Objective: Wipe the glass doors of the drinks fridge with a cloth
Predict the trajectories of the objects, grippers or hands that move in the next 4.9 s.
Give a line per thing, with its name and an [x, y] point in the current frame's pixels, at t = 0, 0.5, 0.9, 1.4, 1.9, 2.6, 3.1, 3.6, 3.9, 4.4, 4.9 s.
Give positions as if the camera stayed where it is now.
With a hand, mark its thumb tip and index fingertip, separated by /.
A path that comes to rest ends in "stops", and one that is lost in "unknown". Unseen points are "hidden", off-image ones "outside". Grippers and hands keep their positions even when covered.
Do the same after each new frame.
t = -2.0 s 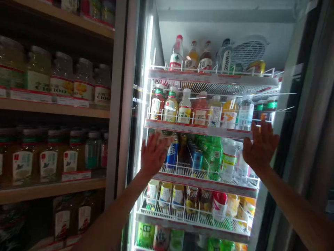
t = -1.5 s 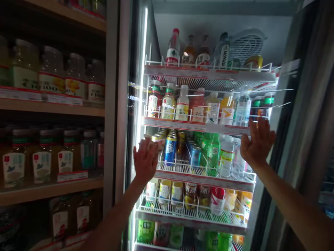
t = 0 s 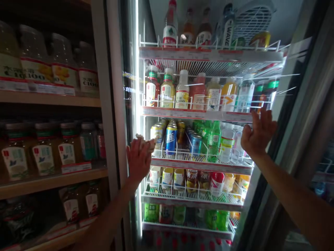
small pale cloth: [142, 145] [157, 141] [175, 130] [186, 121] [199, 97] [222, 85] [207, 68] [183, 65] [177, 74] [170, 82] [160, 102]
left hand: [154, 156]/[155, 147] [164, 153]/[167, 143] [181, 142]/[186, 131] [192, 135]/[200, 125] [203, 113]/[213, 100] [221, 97]/[233, 85] [208, 79]/[217, 66] [189, 71]/[193, 57] [183, 81]/[185, 66] [177, 92]/[179, 77] [167, 109]/[167, 95]
right hand: [245, 125]/[251, 111] [245, 127]/[251, 112] [243, 132]/[250, 118] [244, 134]/[249, 120] [242, 134]/[250, 120] [249, 127]/[256, 112] [256, 89]/[269, 73] [257, 90]/[270, 72] [257, 90]/[269, 74] [252, 94]/[254, 80] [254, 94]/[255, 82]

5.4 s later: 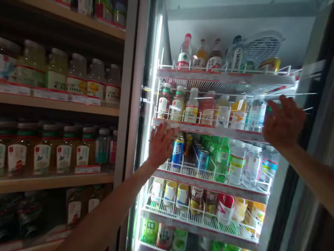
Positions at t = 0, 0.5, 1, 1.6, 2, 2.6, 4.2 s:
small pale cloth: [168, 133] [161, 144] [178, 173] [177, 186] [175, 190] [169, 177] [197, 136]
left hand: [171, 142]/[173, 131] [164, 155]/[168, 144] [177, 184]/[188, 178] [172, 191]/[185, 189] [174, 197]/[186, 195] [170, 182]/[181, 178] [196, 144]/[197, 129]
right hand: [265, 115]/[266, 103] [268, 117]/[271, 103] [263, 134]/[272, 117] [262, 137]/[273, 120] [264, 139]/[272, 121] [261, 143]/[269, 126] [246, 149]/[248, 130]

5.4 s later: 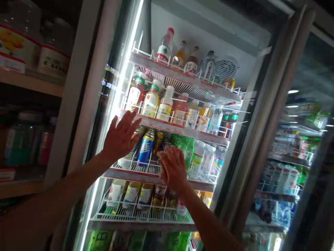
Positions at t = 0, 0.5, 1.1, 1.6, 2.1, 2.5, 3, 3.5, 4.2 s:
small pale cloth: [165, 160] [193, 135] [176, 121] [196, 107] [211, 94] [237, 109] [233, 130] [222, 145] [216, 158]
right hand: [171, 163]/[169, 150] [192, 145]/[192, 133] [176, 132]/[169, 118] [192, 113]/[191, 102] [206, 101]/[212, 87] [231, 110]/[238, 100] [227, 134]/[235, 123] [217, 152]/[224, 140] [214, 164]/[222, 153]

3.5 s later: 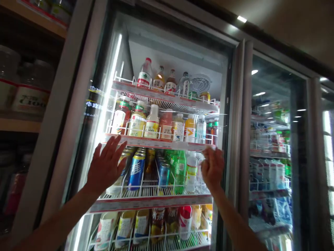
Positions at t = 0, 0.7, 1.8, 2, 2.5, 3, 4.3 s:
small pale cloth: [208, 153] [205, 168] [192, 156] [166, 163] [166, 163] [162, 160] [184, 134]
left hand: [126, 157]/[127, 141] [126, 157]/[127, 141] [124, 166]/[124, 151] [123, 166]/[123, 152] unknown
right hand: [205, 161]/[208, 148] [204, 174]/[209, 162] [189, 163]/[192, 151] [168, 174]/[164, 162] [169, 173]/[164, 161] [164, 169]/[160, 156] [180, 141]/[183, 129]

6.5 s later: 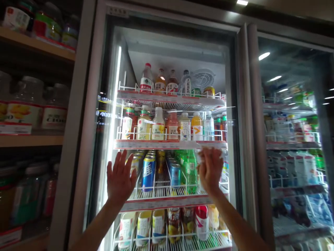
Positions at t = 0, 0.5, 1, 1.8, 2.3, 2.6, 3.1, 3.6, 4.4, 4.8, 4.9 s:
small pale cloth: [207, 155] [207, 160] [208, 158] [204, 141] [200, 130] [185, 122] [208, 113] [183, 104] [187, 134] [211, 128] [188, 147]
left hand: [135, 168]/[133, 155] [137, 170]/[135, 157] [137, 171]/[134, 158] [136, 171]/[134, 159] [141, 148]/[136, 133] stops
right hand: [203, 163]/[204, 149] [205, 170]/[206, 156] [206, 166]/[208, 153] [202, 147]/[200, 135] [198, 137]/[196, 126] [184, 129]/[182, 116] [205, 116]/[206, 105] [181, 111]/[179, 99] [190, 142]/[182, 132] [209, 138]/[209, 125] [190, 156]/[183, 145]

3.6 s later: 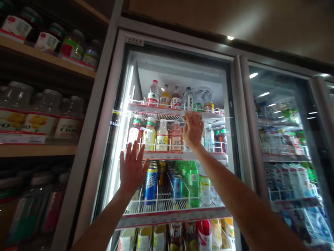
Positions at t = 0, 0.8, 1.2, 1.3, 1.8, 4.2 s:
small pale cloth: [189, 119] [193, 146] [214, 141] [194, 159] [216, 181] [179, 43]
left hand: [148, 159]/[145, 144] [148, 159]/[145, 144] [148, 158]/[145, 144] [148, 159]/[145, 144] [200, 168]/[197, 157] unknown
right hand: [187, 125]/[186, 114] [196, 154]/[188, 144] [213, 150]/[213, 138] [196, 168]/[190, 156] [218, 191]/[212, 184] [176, 72]/[174, 23]

